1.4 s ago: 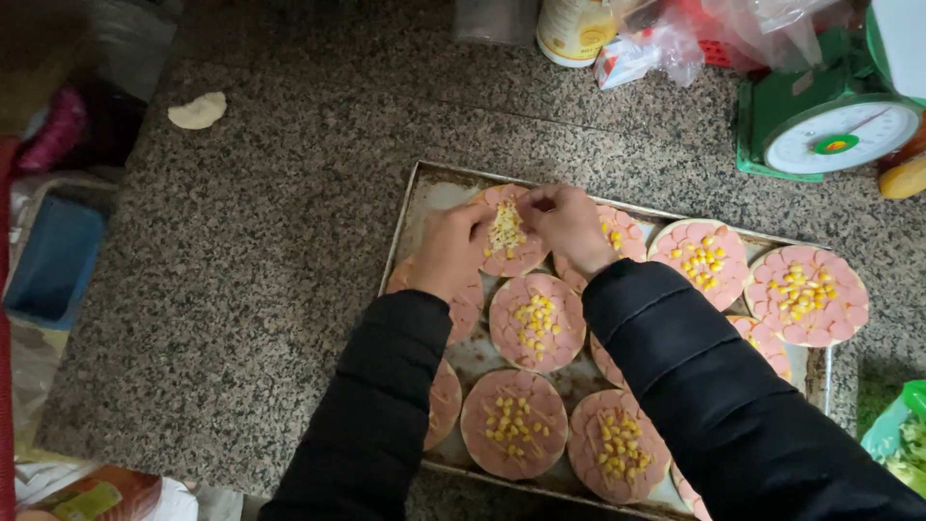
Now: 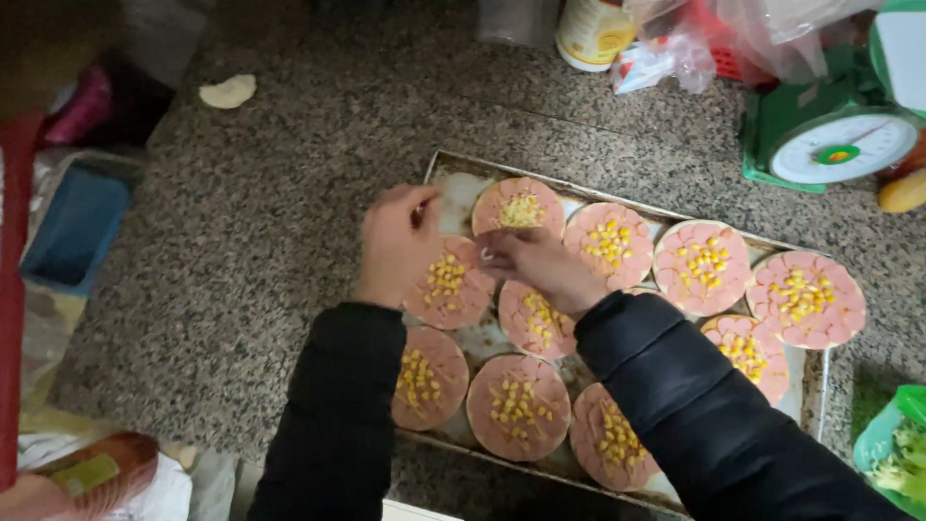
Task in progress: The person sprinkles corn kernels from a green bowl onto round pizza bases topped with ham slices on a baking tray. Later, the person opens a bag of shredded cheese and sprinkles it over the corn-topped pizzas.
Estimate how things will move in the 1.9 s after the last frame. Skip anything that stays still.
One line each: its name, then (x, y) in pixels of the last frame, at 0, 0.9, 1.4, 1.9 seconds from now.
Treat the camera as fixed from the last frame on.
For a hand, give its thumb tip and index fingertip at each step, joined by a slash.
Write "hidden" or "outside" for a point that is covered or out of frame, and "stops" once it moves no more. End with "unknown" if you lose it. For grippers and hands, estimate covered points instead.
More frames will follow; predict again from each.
green bag of shredded cheese: (896, 446) (896, 446) (896, 446) (912, 421)
left hand: (437, 204)/(439, 196) (477, 315)/(483, 260) (835, 444)/(865, 417) (877, 480)/(867, 455)
right hand: (480, 239)/(477, 241) (528, 245)/(507, 241) outside outside

